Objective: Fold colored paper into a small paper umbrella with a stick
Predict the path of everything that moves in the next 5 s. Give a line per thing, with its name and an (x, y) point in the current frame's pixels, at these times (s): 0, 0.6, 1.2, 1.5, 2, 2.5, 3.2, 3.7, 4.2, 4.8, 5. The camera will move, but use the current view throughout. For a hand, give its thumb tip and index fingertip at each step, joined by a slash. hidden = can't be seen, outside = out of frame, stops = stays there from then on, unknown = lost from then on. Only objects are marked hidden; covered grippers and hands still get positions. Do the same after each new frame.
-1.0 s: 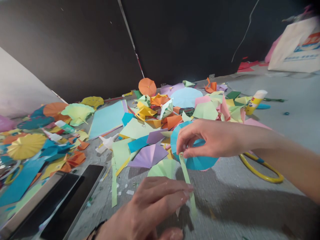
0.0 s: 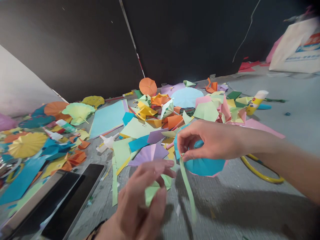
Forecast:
blue and pink paper umbrella: (200, 149) (187, 147) (186, 148) (185, 146) (182, 143) (185, 143) (186, 141) (195, 155) stops
narrow light green paper strip: (189, 187) (172, 163) (171, 163) (169, 160) (168, 164) (169, 165) (168, 168) (167, 177) (169, 176) (171, 178) (171, 180)
left hand: (162, 190)/(163, 169) (172, 164)/(164, 151) (167, 164)/(164, 150) (166, 162)/(163, 149) (168, 160)/(163, 147) (168, 160)/(164, 148) (167, 159)/(162, 147) (166, 158)/(160, 147) (165, 154)/(159, 144) (165, 157)/(161, 145) (167, 157)/(161, 145)
right hand: (182, 159)/(184, 159) (178, 158)/(179, 160) (178, 158)/(177, 160) (174, 157)/(171, 162) (172, 158)/(169, 165) (169, 157)/(167, 161) (172, 156)/(171, 162) (211, 138)/(200, 136) (206, 151)/(205, 154) stops

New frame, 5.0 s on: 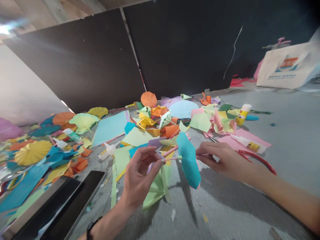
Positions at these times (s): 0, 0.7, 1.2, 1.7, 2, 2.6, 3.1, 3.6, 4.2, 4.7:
blue and pink paper umbrella: (188, 159) (188, 157) (185, 159) (186, 157) (186, 158) (189, 180) (186, 177) (186, 177) (182, 170) (183, 180)
narrow light green paper strip: (165, 181) (165, 179) (160, 178) (159, 177) (158, 177) (162, 163) (162, 161) (162, 161) (161, 161) (158, 157)
left hand: (162, 160)/(158, 151) (164, 161)/(157, 150) (160, 158)/(153, 150) (161, 159)/(153, 150) (160, 160)/(151, 152) (160, 164)/(155, 154) (161, 162)/(153, 152) (162, 161)/(153, 151) (159, 159)/(152, 152) (159, 160)/(148, 150)
right hand: (198, 156)/(197, 161) (198, 153)/(197, 157) (197, 154)/(193, 159) (197, 153)/(194, 157) (195, 154)/(192, 157) (170, 163)/(171, 169) (171, 157)/(173, 162) (170, 157)/(172, 161) (166, 160)/(168, 161) (164, 158)/(168, 165)

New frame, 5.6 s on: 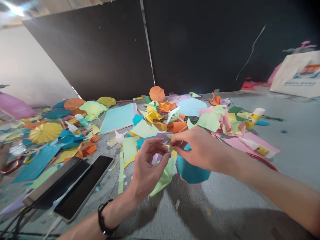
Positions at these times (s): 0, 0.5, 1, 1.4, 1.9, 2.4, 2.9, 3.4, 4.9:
blue and pink paper umbrella: (193, 167) (193, 169) (196, 177) (197, 178) (201, 173) (197, 172) (197, 173) (200, 171) (198, 169)
narrow light green paper strip: (169, 147) (170, 149) (172, 152) (173, 155) (174, 157) (170, 152) (170, 151) (171, 150) (173, 152)
left hand: (170, 153)/(164, 142) (168, 157)/(164, 145) (169, 156)/(166, 147) (172, 158)/(166, 147) (171, 159)/(167, 148) (172, 153)/(164, 145) (172, 152)/(164, 147) stops
right hand: (176, 148)/(172, 153) (174, 152)/(173, 154) (173, 154)/(170, 154) (176, 157)/(173, 158) (173, 160)/(177, 157) (172, 152)/(170, 152) (173, 149)/(172, 151) (174, 151)/(173, 150) (177, 152)/(174, 155)

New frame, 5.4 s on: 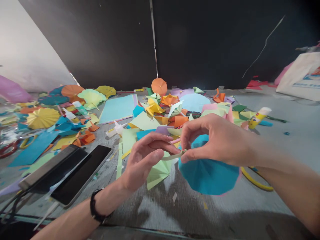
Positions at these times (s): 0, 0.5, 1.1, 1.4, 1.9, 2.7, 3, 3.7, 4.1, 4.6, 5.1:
blue and pink paper umbrella: (208, 167) (210, 164) (209, 164) (211, 167) (211, 167) (200, 181) (197, 179) (196, 179) (194, 181) (192, 182) (189, 181)
narrow light green paper strip: (173, 157) (175, 160) (177, 153) (179, 154) (178, 151) (170, 153) (169, 151) (168, 150) (171, 147) stops
left hand: (167, 151)/(173, 142) (177, 154)/(173, 139) (178, 157)/(173, 146) (177, 162)/(175, 150) (177, 160)/(173, 150) (177, 155)/(172, 138) (176, 150)/(170, 138) (167, 144)/(170, 136) (171, 148)/(169, 136) (172, 148)/(169, 135) (171, 148)/(167, 134)
right hand: (177, 157)/(186, 154) (177, 153)/(186, 149) (177, 150)/(184, 148) (176, 158)/(180, 153) (177, 149)/(179, 150) (176, 155)/(182, 150) (179, 155)/(175, 147) (175, 153)/(176, 160) (174, 155)/(176, 160) (174, 156)/(177, 159) (171, 154)/(176, 156)

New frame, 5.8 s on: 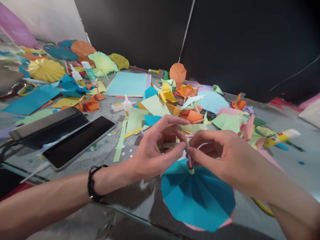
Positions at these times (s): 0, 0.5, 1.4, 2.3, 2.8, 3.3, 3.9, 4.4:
blue and pink paper umbrella: (198, 191) (204, 188) (203, 185) (211, 162) (214, 163) (216, 164) (214, 171) (212, 169)
left hand: (189, 145)/(189, 126) (186, 143)/(188, 125) (189, 143)/(184, 125) (188, 149)/(192, 127) (188, 155)/(197, 125) (190, 162)/(205, 123) (192, 146)/(185, 125) (190, 141)/(184, 125)
right hand: (186, 152)/(188, 155) (187, 148)/(190, 150) (187, 147)/(193, 149) (199, 139)/(191, 141) (201, 141)/(194, 142) (194, 143)/(198, 138) (189, 143)/(190, 141) (192, 144)/(188, 144)

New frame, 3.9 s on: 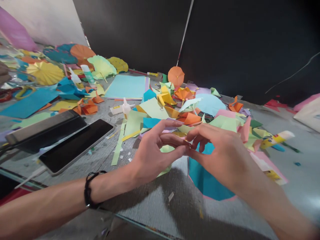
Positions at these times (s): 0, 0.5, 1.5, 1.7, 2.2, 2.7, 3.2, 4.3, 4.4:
right hand: (187, 146)/(188, 144) (190, 147)/(187, 147) (192, 148)/(189, 153) (191, 148)/(188, 151) (192, 147)/(187, 149) (196, 149)/(194, 153) (193, 148)/(188, 155) (195, 148)/(193, 152) (195, 148)/(194, 153)

